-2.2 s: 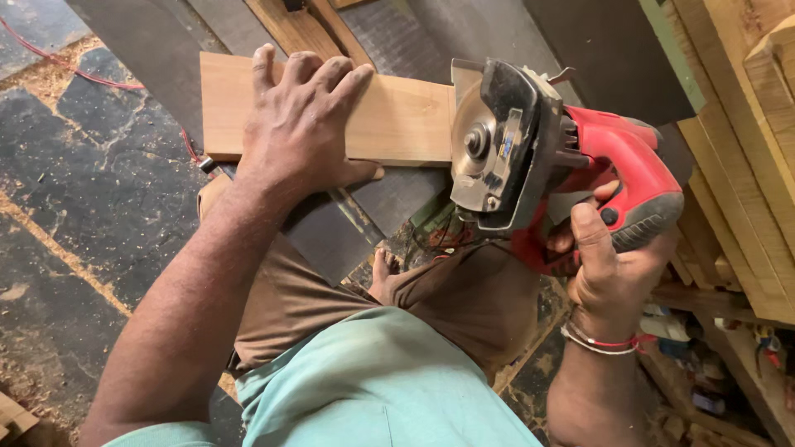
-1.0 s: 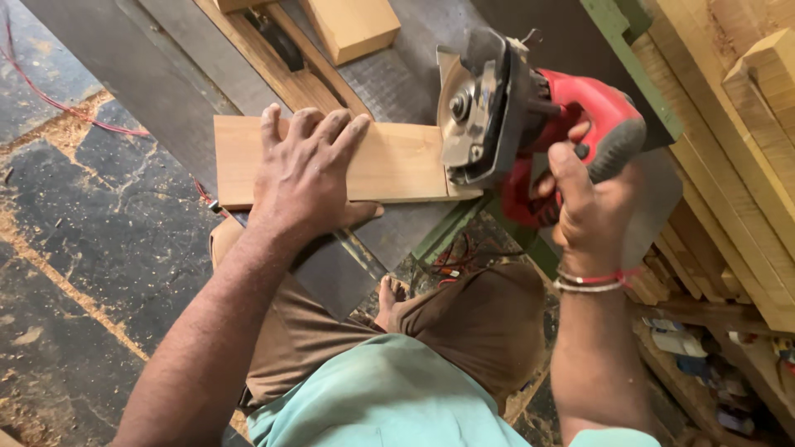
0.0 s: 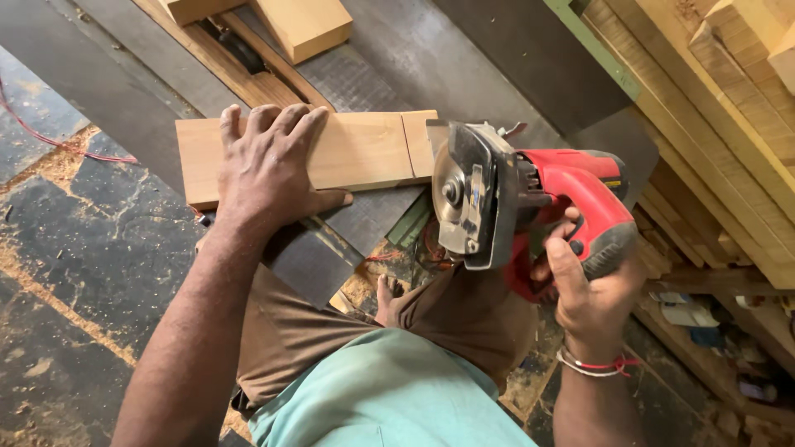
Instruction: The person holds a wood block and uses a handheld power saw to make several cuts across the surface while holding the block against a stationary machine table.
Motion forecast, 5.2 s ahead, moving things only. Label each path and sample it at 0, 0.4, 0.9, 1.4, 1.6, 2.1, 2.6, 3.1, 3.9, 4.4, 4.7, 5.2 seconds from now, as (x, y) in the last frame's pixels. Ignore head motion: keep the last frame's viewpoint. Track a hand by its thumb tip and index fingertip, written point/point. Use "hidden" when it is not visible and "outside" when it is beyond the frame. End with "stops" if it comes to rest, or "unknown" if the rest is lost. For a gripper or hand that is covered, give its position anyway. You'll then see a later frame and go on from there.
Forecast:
red handheld circular saw: (524, 201) (513, 165) (495, 102) (540, 66) (557, 60) (562, 50) (575, 62) (579, 65) (585, 84) (553, 194) (523, 201) (520, 189)
wood block with saw cuts: (311, 155) (310, 156) (314, 165) (326, 212) (329, 208) (296, 166) (354, 175) (349, 168) (326, 142) stops
left hand: (343, 205)/(318, 108) (341, 206)/(318, 109) (334, 215)/(317, 117) (332, 261)/(335, 166) (334, 257)/(335, 163) (342, 205)/(273, 124) (324, 218)/(373, 152) (364, 225)/(359, 118) (343, 192)/(315, 85) (347, 192)/(317, 95) stops
right hand: (554, 240)/(577, 211) (543, 191)/(563, 163) (529, 117)/(541, 89) (603, 105)/(597, 86) (623, 107)/(607, 91) (614, 104)/(598, 109) (630, 113)/(619, 124) (640, 114)/(622, 126) (625, 146)/(622, 134) (598, 246)/(612, 200) (546, 256)/(568, 222) (549, 244)/(570, 218)

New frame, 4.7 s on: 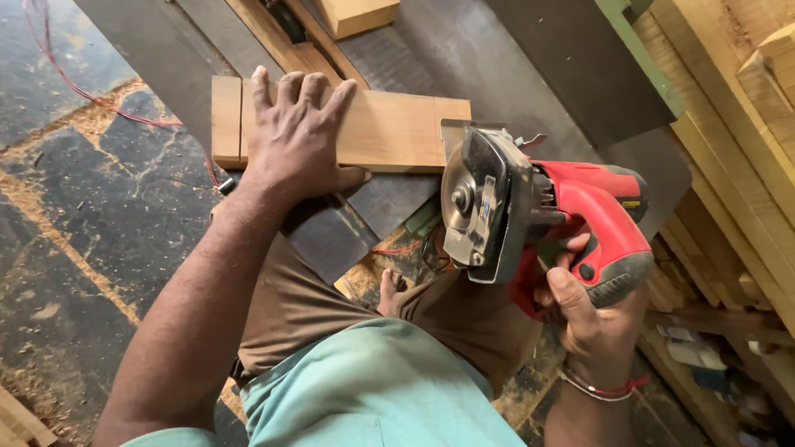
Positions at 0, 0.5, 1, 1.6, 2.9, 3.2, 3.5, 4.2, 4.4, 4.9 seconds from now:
red handheld circular saw: (537, 211) (535, 199) (533, 187) (532, 173) (529, 138) (523, 121) (518, 90) (563, 191) (547, 205) (546, 176)
right hand: (553, 270)/(581, 239) (558, 259)/(583, 236) (559, 243)/(582, 225) (558, 226)/(584, 206) (560, 180)/(591, 157) (553, 158)/(580, 139) (550, 130)/(564, 114) (593, 241)/(624, 198) (576, 262)/(603, 229) (575, 221)/(600, 190)

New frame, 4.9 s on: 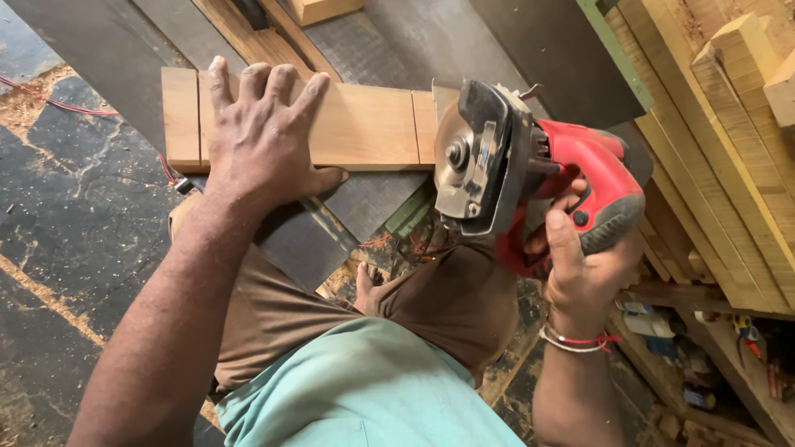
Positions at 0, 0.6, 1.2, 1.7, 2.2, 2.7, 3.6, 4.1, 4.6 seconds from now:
red handheld circular saw: (528, 171) (521, 97) (572, 70) (595, 89) (599, 98) (603, 98) (598, 86) (602, 90) (599, 76)
wood block with saw cuts: (308, 124) (311, 130) (309, 176) (313, 176) (324, 136) (323, 131) (311, 113) (310, 110) (319, 116)
left hand: (335, 180)/(317, 72) (332, 189)/(317, 79) (318, 228)/(322, 129) (320, 229)/(326, 121) (347, 158)/(314, 111) (342, 153)/(312, 106) (325, 74)/(297, 58) (336, 170)/(315, 54) (348, 173)/(330, 63)
right hand: (557, 216)/(580, 185) (550, 131)/(579, 92) (629, 123)/(617, 95) (636, 149)/(627, 141) (642, 152)/(632, 147) (644, 156)/(630, 147) (640, 152)/(626, 152) (658, 162)/(633, 133) (635, 153)/(626, 158)

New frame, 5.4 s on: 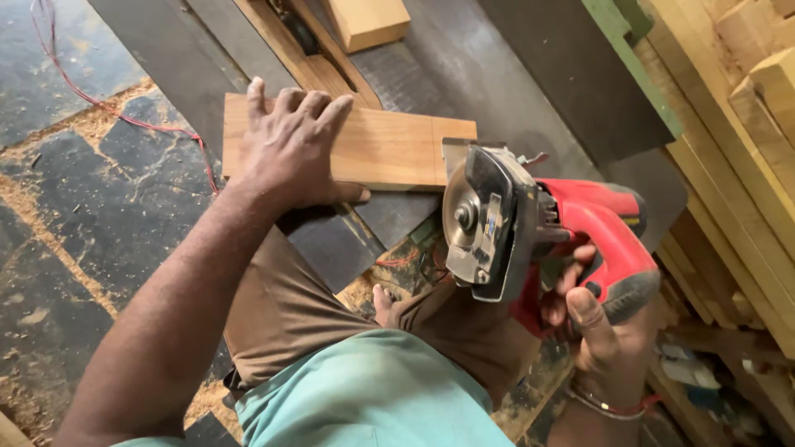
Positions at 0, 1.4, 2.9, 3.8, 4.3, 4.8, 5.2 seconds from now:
red handheld circular saw: (540, 230) (531, 204) (528, 163) (514, 100) (562, 162) (549, 204) (544, 176)
right hand: (574, 293)/(590, 257) (561, 257)/(585, 234) (565, 202)/(581, 188) (555, 126)/(571, 105) (618, 205)/(631, 172) (586, 249)/(606, 222) (584, 211)/(599, 189)

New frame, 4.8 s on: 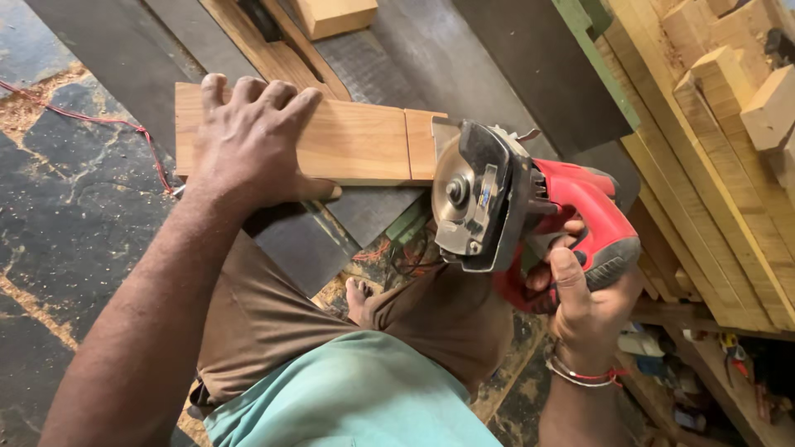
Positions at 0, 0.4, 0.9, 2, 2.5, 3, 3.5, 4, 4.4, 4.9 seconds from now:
red handheld circular saw: (524, 205) (519, 178) (515, 100) (598, 146) (603, 157) (605, 154) (600, 148) (600, 144) (599, 150) (595, 151)
wood block with saw cuts: (314, 139) (316, 140) (312, 136) (336, 136) (310, 114) (311, 115) (319, 116) (318, 118) (327, 150) (330, 154)
left hand: (330, 199)/(310, 88) (330, 202)/(311, 90) (328, 200)/(311, 85) (287, 191)/(280, 68) (236, 137)/(228, 77) (234, 140)/(227, 79) (242, 143)/(233, 78) (239, 150)/(230, 78) (246, 207)/(239, 92) (253, 214)/(238, 94)
right hand: (559, 249)/(578, 222) (558, 213)/(572, 191) (551, 128)/(569, 96) (637, 210)/(625, 198) (645, 216)/(628, 212) (647, 217)/(626, 211) (639, 212)/(614, 200) (636, 212)/(612, 200) (636, 218)/(608, 207) (630, 218)/(607, 203)

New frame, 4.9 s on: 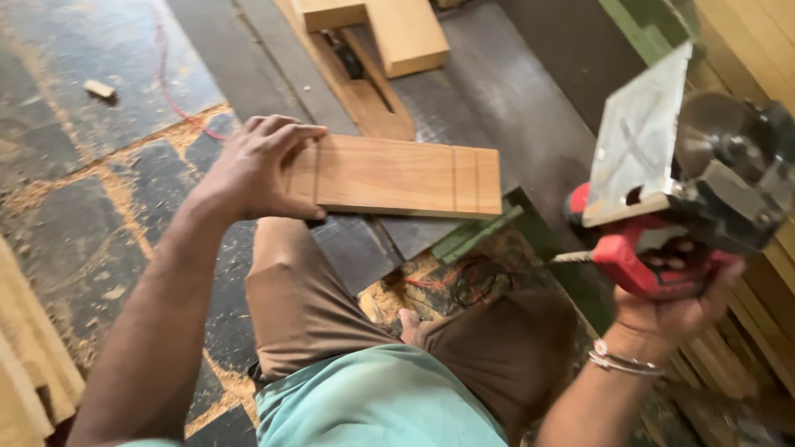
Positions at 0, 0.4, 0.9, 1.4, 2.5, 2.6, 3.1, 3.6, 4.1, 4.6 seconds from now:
red handheld circular saw: (677, 184) (673, 179) (682, 188) (692, 162) stops
wood block with saw cuts: (385, 176) (377, 188) (376, 191) (352, 219) outside outside outside outside outside outside
left hand: (317, 221)/(318, 128) (322, 227)/(300, 144) (293, 206)/(291, 206) (250, 224)/(242, 194) (638, 443)/(668, 366) (640, 393)/(676, 364) (616, 335)/(644, 313) (609, 326)/(630, 308) (591, 322)/(596, 315) unknown
right hand: (734, 265)/(698, 244) (727, 260)/(702, 234) (733, 286)/(702, 239) (667, 333)/(637, 315) outside/(577, 420) outside/(637, 431) outside outside outside outside

